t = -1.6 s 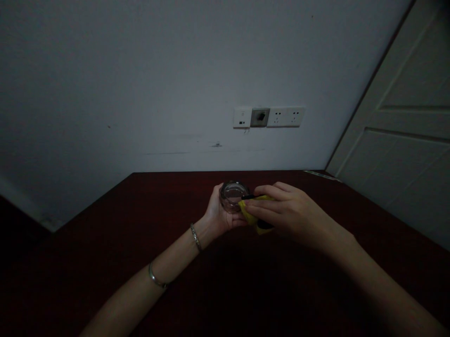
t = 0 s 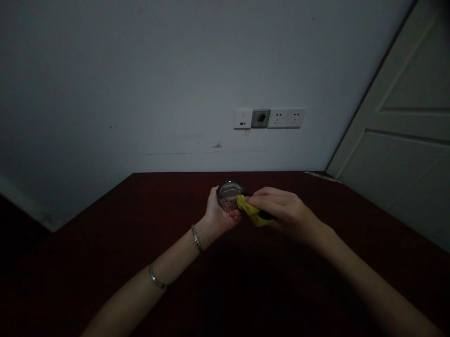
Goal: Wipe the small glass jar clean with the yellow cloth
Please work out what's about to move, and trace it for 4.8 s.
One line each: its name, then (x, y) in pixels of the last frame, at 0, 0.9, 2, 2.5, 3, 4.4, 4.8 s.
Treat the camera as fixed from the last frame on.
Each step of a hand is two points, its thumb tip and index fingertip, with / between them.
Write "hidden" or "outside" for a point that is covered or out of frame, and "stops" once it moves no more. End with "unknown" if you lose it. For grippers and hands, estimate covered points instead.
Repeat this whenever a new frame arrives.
yellow cloth with black trim: (256, 212) (269, 197) (255, 208) (259, 207) (257, 210) (255, 210) (247, 218)
left hand: (225, 188)/(236, 192) (225, 185)/(248, 201) (229, 182)/(239, 195) (220, 181)/(235, 189) (220, 181)/(239, 192) (224, 178)/(240, 194) (220, 180)/(238, 189)
right hand: (258, 211)/(244, 205) (271, 197)/(256, 188) (244, 225)/(230, 218) (250, 222)/(236, 217) (263, 208)/(243, 202) (265, 215)/(243, 199) (253, 221)/(235, 208)

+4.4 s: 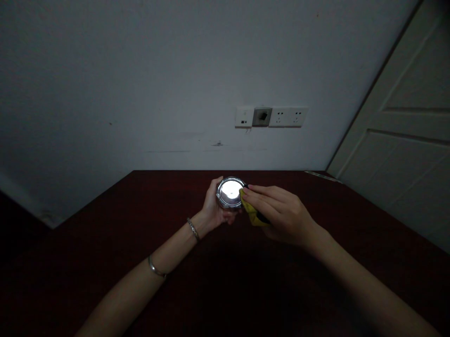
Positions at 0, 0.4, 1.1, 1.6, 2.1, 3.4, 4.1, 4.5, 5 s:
yellow cloth with black trim: (254, 210) (245, 217) (260, 190) (259, 200) (259, 216) (261, 215) (258, 198) (242, 223) (264, 199)
left hand: (223, 177)/(239, 193) (219, 179)/(237, 188) (223, 184)/(244, 196) (230, 184)/(249, 194) (226, 179)/(245, 192) (226, 184)/(245, 199) (223, 181)/(239, 195) (216, 177)/(238, 183) (221, 181)/(238, 197)
right hand: (264, 214)/(242, 199) (251, 221)/(233, 207) (264, 194)/(253, 180) (252, 214)/(238, 198) (257, 224)/(241, 211) (262, 216)/(245, 206) (258, 206)/(239, 198) (247, 226)/(231, 216) (261, 210)/(241, 200)

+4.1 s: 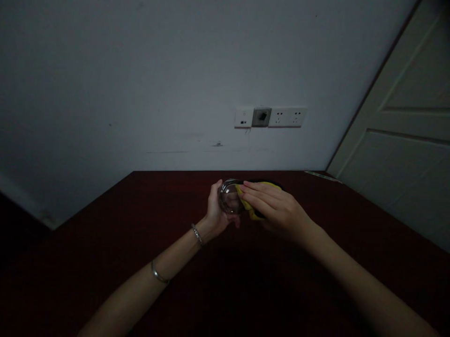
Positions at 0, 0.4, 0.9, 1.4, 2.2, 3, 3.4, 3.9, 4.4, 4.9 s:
small round glass jar: (232, 197) (228, 190) (231, 197) (233, 199) (226, 190) (231, 210) (232, 212) stops
yellow cloth with black trim: (257, 198) (242, 224) (264, 200) (255, 200) (273, 202) (262, 190) (262, 191) (262, 192) (258, 187) (247, 195)
left hand: (222, 182)/(238, 196) (216, 177)/(237, 184) (221, 182)/(238, 198) (226, 184)/(243, 198) (218, 178)/(232, 187) (237, 224)/(238, 200) (238, 226)/(239, 203) (238, 229)/(240, 205) (238, 229)/(241, 206) (237, 231)/(236, 197)
right hand: (257, 207)/(238, 198) (247, 227)/(230, 217) (260, 210)/(241, 200) (247, 217)/(231, 204) (265, 191)/(257, 184) (270, 196)/(256, 182) (269, 196)/(256, 183) (269, 197)/(256, 183) (263, 189)/(252, 180) (248, 195)/(240, 189)

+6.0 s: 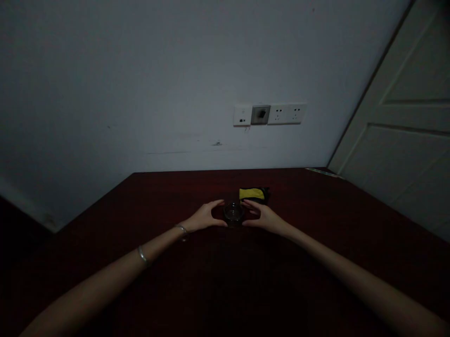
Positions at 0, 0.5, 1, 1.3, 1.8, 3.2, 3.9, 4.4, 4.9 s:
small round glass jar: (233, 213) (235, 213) (234, 212) (238, 209) (289, 200) (315, 207) stops
left hand: (227, 226)/(225, 200) (231, 226)/(231, 206) (232, 225)/(233, 207) (237, 222)/(237, 204) (294, 212)/(288, 199) (322, 218)/(311, 206) (321, 218)/(310, 205) (310, 224)/(299, 195) (237, 199)/(231, 187)
right hand: (243, 225)/(240, 200) (241, 228)/(237, 205) (240, 225)/(236, 206) (245, 223)/(240, 203) (303, 212)/(293, 193) (330, 216)/(318, 200) (329, 217)/(318, 200) (343, 202)/(335, 189) (271, 219)/(258, 208)

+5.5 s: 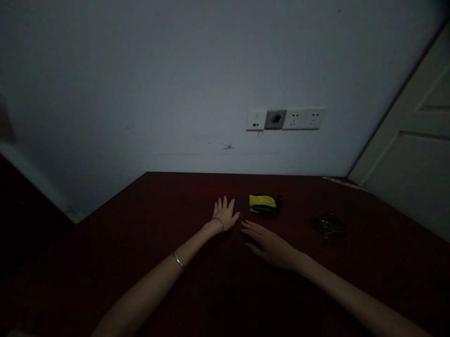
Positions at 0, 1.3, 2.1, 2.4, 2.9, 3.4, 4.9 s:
small round glass jar: (329, 224) (329, 224) (329, 224) (329, 224) (335, 222) (310, 205) (197, 211)
left hand: (239, 213)/(233, 200) (240, 214)/(235, 203) (325, 242)/(306, 209) (341, 242)/(313, 212) (345, 239)/(328, 217) (312, 223)/(302, 198) (190, 222)/(194, 204)
right hand: (248, 247)/(239, 231) (254, 247)/(243, 230) (359, 237)/(363, 203) (352, 240)/(349, 205) (346, 237)/(346, 205) (316, 222)/(324, 188) (192, 225)/(202, 196)

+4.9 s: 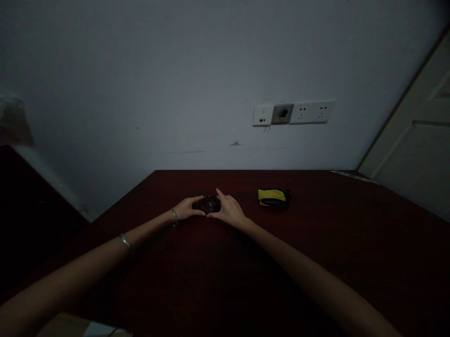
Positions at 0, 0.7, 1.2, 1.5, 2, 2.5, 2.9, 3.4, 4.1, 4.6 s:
yellow cloth with black trim: (273, 198) (273, 198) (273, 198) (271, 197) (268, 197) (216, 233) (199, 239) stops
left hand: (205, 214)/(207, 197) (204, 190)/(203, 179) (262, 189)/(261, 192) (267, 194)/(262, 191) (263, 199)/(263, 198) (195, 222)/(200, 222) (175, 231)/(178, 226) (239, 230)/(235, 227) (262, 205)/(254, 195) (262, 206)/(255, 196)
right hand: (207, 217)/(215, 189) (243, 201)/(241, 190) (274, 191)/(272, 186) (274, 197)/(271, 187) (274, 192)/(271, 184) (245, 222)/(247, 220) (233, 238)/(228, 217) (265, 208)/(263, 195) (271, 208)/(268, 197) (271, 208)/(268, 200)

